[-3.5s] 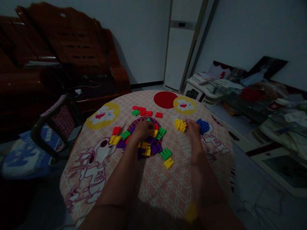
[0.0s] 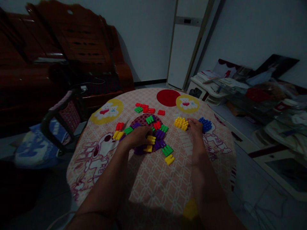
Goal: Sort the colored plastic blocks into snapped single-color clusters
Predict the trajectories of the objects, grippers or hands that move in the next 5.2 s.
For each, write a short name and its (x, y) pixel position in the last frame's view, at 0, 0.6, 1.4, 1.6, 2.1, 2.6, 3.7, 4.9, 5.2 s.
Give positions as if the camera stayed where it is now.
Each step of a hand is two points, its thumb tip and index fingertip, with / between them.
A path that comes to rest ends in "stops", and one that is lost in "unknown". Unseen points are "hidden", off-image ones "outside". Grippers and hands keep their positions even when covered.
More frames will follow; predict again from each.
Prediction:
yellow plastic block: (151, 139) (177, 129) (177, 125) (177, 126) hidden hidden hidden hidden hidden
left hand: (150, 143)/(150, 138) (176, 133)/(174, 130) (174, 129)/(174, 123) (174, 129)/(174, 123) (158, 130)/(159, 128) (118, 134)/(115, 137) unknown

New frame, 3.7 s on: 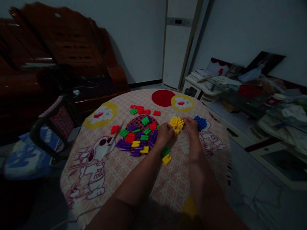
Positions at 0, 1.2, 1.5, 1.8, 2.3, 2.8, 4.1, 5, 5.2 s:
yellow plastic block: (145, 150) (145, 150) (145, 150) (148, 146) (153, 137) (170, 140) (174, 137) hidden hidden

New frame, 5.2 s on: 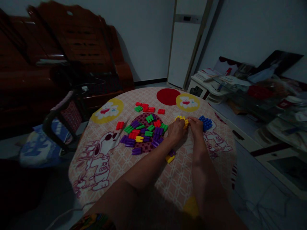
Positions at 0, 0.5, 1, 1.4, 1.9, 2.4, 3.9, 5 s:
yellow plastic block: (139, 139) (147, 130) (155, 122) (173, 117) (172, 122) hidden hidden hidden
yellow plastic block: (170, 158) (170, 158) (170, 158) (170, 158) (170, 158) (169, 156) (174, 122) hidden
left hand: (187, 129)/(184, 125) (143, 139)/(143, 134) (156, 127)/(155, 125) (173, 120)/(173, 119) (171, 125)/(173, 122) (167, 160)/(173, 154) (172, 123)/(173, 124) (171, 124)/(172, 123)

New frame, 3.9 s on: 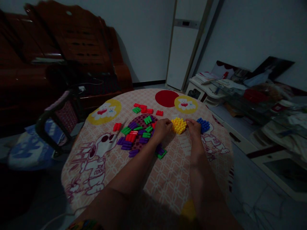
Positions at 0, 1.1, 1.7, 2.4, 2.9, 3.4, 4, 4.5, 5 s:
left hand: (171, 125)/(172, 125) (170, 126)/(170, 125) (169, 126)/(169, 128) (171, 126)/(170, 127) (157, 109)/(156, 105) unknown
right hand: (187, 122)/(185, 120) (187, 121)/(185, 120) (187, 122)/(185, 120) (187, 122)/(185, 120) (187, 122)/(185, 120) (187, 121)/(185, 120) (187, 121)/(185, 120) (188, 115)/(185, 113) (168, 142)/(164, 140)

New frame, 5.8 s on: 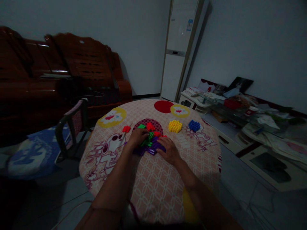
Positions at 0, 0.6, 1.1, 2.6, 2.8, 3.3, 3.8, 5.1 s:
left hand: (147, 135)/(149, 134) (146, 135)/(147, 133) (146, 132)/(146, 128) (195, 141)/(197, 134) (196, 141)/(197, 134) (196, 142)/(195, 132) (156, 143)/(159, 140) (132, 145)/(130, 145)
right hand: (157, 150)/(156, 142) (159, 149)/(156, 146) (172, 141)/(169, 138) (202, 135)/(200, 135) (203, 135)/(199, 136) (205, 135)/(201, 137) stops

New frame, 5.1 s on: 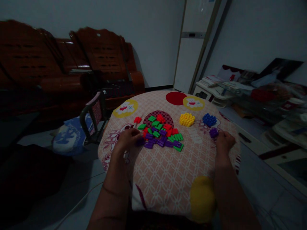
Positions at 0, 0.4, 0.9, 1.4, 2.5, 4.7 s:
purple plastic block: hidden hidden (172, 141) (198, 138) (216, 134) hidden
purple plastic block: (140, 141) (144, 132) (168, 137) (179, 144) (178, 143) (211, 131)
left hand: (142, 135)/(140, 135) (145, 130)/(143, 130) (173, 139)/(171, 136) (179, 146)/(179, 142) (177, 147)/(178, 147) (209, 134)/(211, 130)
right hand: (220, 132)/(217, 133) (221, 129)/(218, 129) (174, 141)/(173, 143) (202, 141)/(201, 143) (214, 137)/(216, 132) unknown

